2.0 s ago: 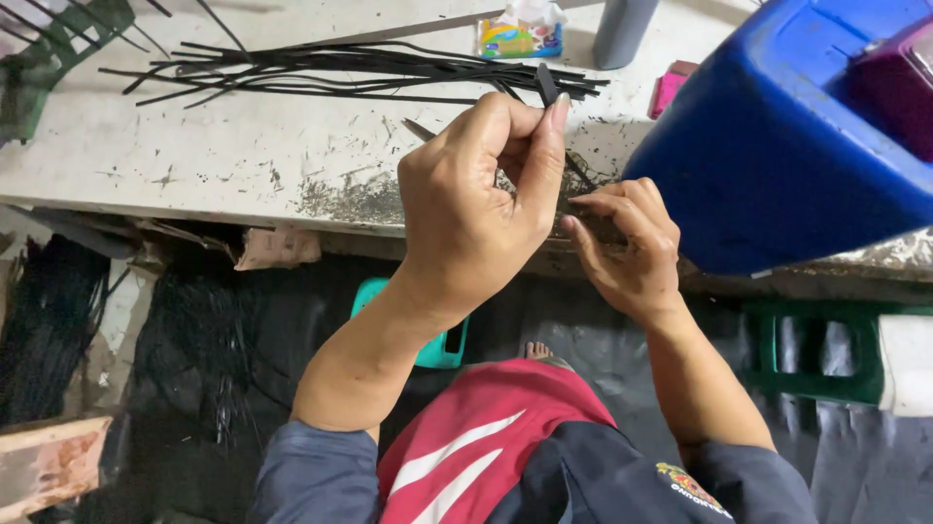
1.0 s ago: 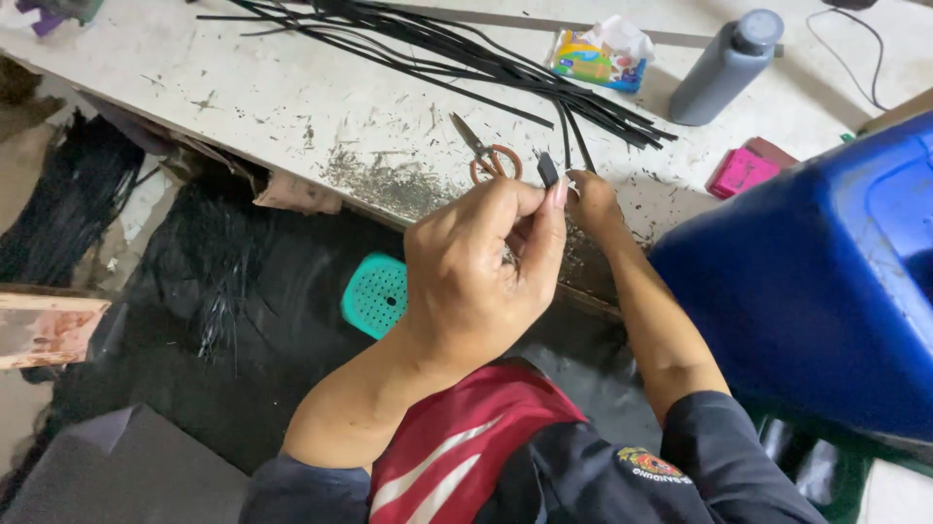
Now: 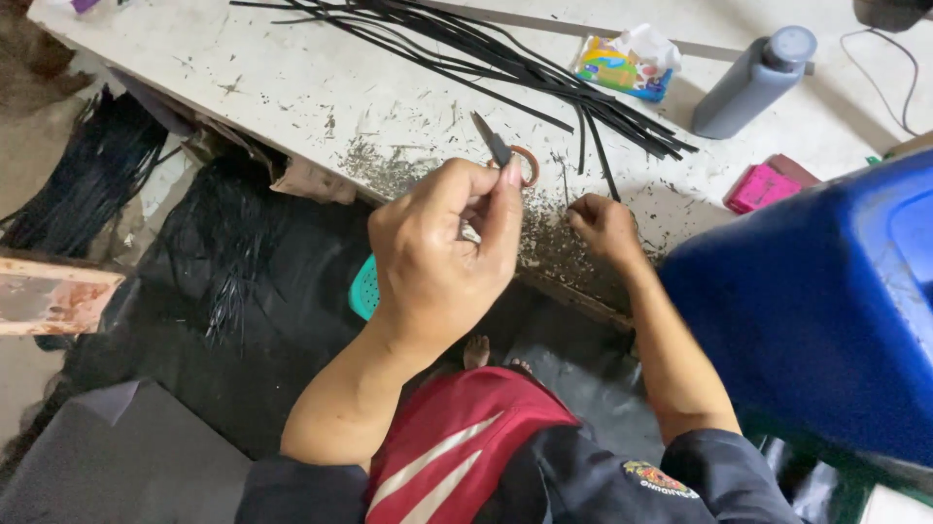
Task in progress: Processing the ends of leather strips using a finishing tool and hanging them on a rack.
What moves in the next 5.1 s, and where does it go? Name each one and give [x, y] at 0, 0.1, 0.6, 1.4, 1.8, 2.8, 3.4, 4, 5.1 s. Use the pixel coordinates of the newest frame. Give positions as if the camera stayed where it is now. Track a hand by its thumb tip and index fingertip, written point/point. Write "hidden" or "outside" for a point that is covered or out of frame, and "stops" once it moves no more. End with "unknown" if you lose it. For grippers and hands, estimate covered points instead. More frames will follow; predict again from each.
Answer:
long black leather strip: [500, 151] [491, 150] [486, 134] [471, 107] [456, 106] [448, 129] [436, 183] [383, 167] [382, 142]
thin dark finishing stick: [566, 182] [566, 182] [576, 204] [534, 151] [491, 130] [576, 188] [622, 201] [667, 213] [667, 213]
left hand: [515, 169]/[496, 203] [504, 168]/[485, 202] [500, 150]/[480, 185] [483, 122]/[462, 161] [467, 122]/[450, 161] [448, 146]/[442, 178] [427, 162]/[418, 187] [365, 101]/[374, 134] [309, 51]/[306, 69]
right hand: [570, 216]/[571, 221] [572, 220]/[572, 228] [564, 246]/[566, 244] [532, 205]/[539, 199] [505, 188]/[506, 184] [593, 178]/[590, 181] [682, 184]/[677, 185] [530, 165]/[534, 165] [406, 137]/[397, 143]

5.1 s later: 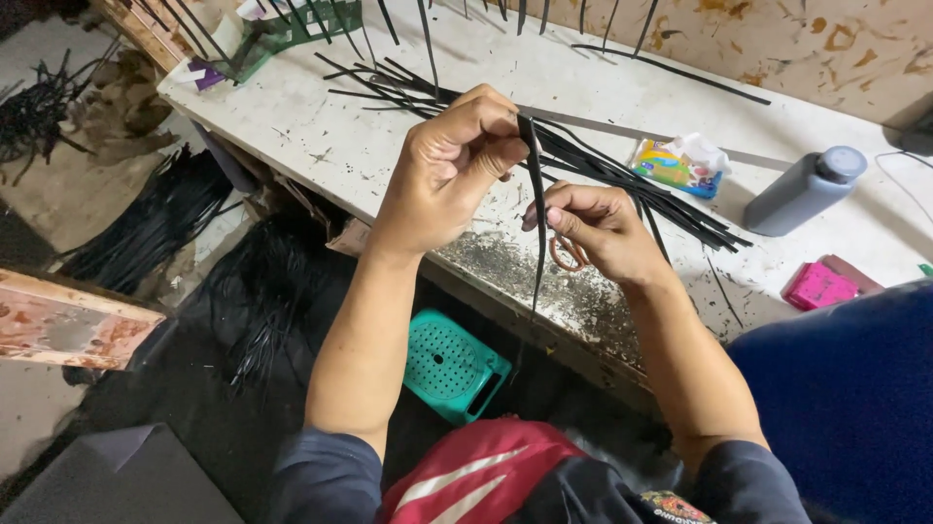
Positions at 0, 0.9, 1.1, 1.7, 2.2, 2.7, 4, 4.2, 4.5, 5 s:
long black leather strip: [541, 218] [562, 233] [573, 243] [603, 288] [652, 322] [736, 380] outside outside outside outside
left hand: [526, 147]/[521, 160] [533, 120]/[532, 130] [542, 120]/[540, 134] [567, 163]/[560, 178] [640, 214]/[630, 224] [794, 313]/[787, 320] outside outside outside outside
right hand: [544, 214]/[529, 219] [560, 240]/[551, 242] [565, 249]/[562, 254] [586, 278]/[579, 282] [622, 311]/[614, 314] [691, 360]/[688, 368] outside outside outside outside

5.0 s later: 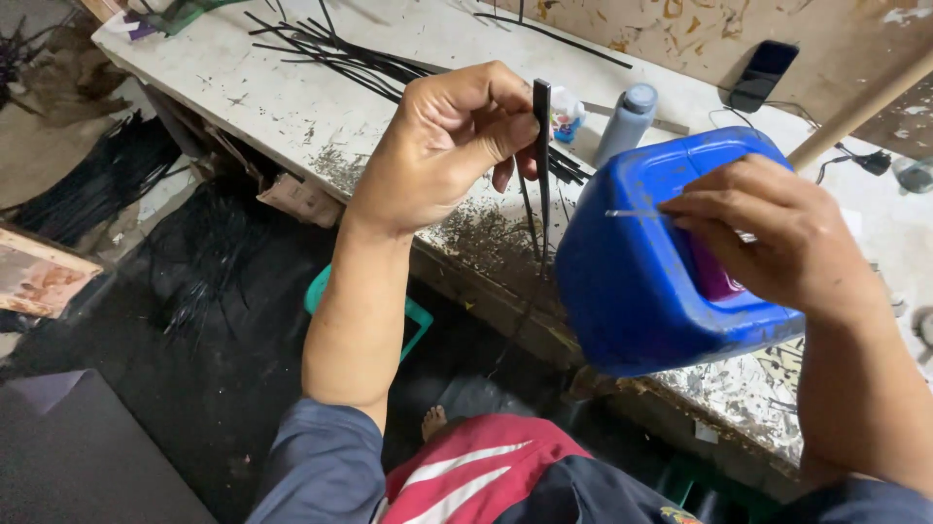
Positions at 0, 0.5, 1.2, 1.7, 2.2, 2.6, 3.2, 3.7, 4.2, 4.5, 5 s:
long black leather strip: [544, 196] [512, 189] [503, 187] [501, 187] [496, 193] [497, 194] [513, 243] [522, 273] [513, 282] [488, 242] [414, 215]
thin metal finishing rod: [641, 214] [563, 215] [552, 218] [549, 213] [542, 215] [577, 194] [726, 112] [761, 142] hidden hidden hidden
left hand: [540, 130]/[542, 135] [508, 133]/[511, 137] [500, 133]/[496, 141] [499, 136]/[498, 141] [497, 146]/[497, 148] [498, 149]/[495, 153] [514, 201]/[501, 216] [518, 255]/[506, 258] [510, 262]/[498, 269] [488, 244]/[480, 250] [410, 220]/[405, 235]
right hand: [685, 221]/[673, 214] [608, 205]/[590, 204] [591, 204]/[573, 204] [582, 195]/[569, 196] [574, 198]/[563, 202] [601, 186]/[592, 182] [718, 117]/[732, 117] [766, 146]/[770, 154] [759, 174]/[769, 174] [779, 127]/[794, 123] [448, 295]/[471, 288]

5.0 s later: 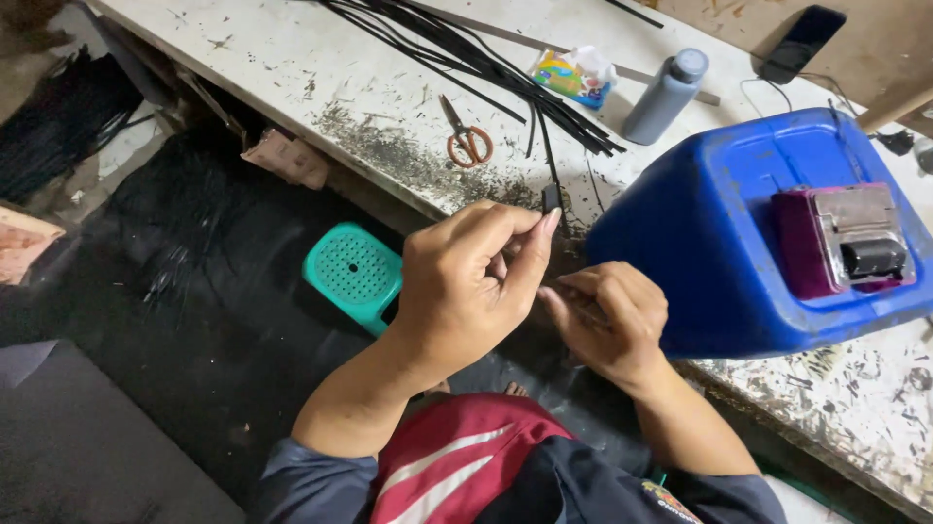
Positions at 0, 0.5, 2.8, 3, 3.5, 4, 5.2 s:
long black leather strip: [554, 218] [460, 201] outside outside outside outside hidden
left hand: [551, 224]/[539, 241] [443, 211]/[431, 235] [103, 99]/[124, 127] [108, 73]/[129, 101] [117, 78]/[115, 82] [81, 58]/[69, 57] unknown
right hand: [541, 294]/[566, 287] [471, 276]/[493, 296] outside outside outside outside outside

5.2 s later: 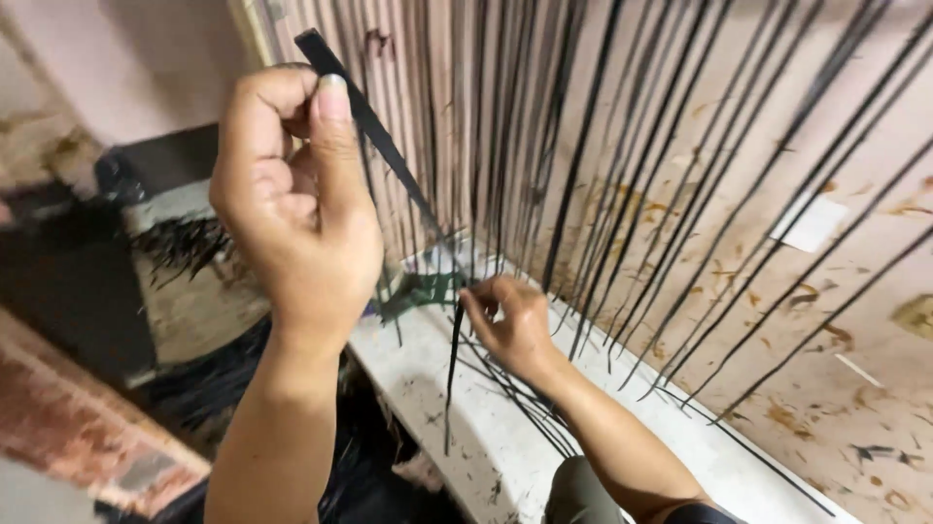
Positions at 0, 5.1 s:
long black leather strip: [437, 233] [713, 177]
left hand: [324, 92]/[339, 123] [785, 18]/outside

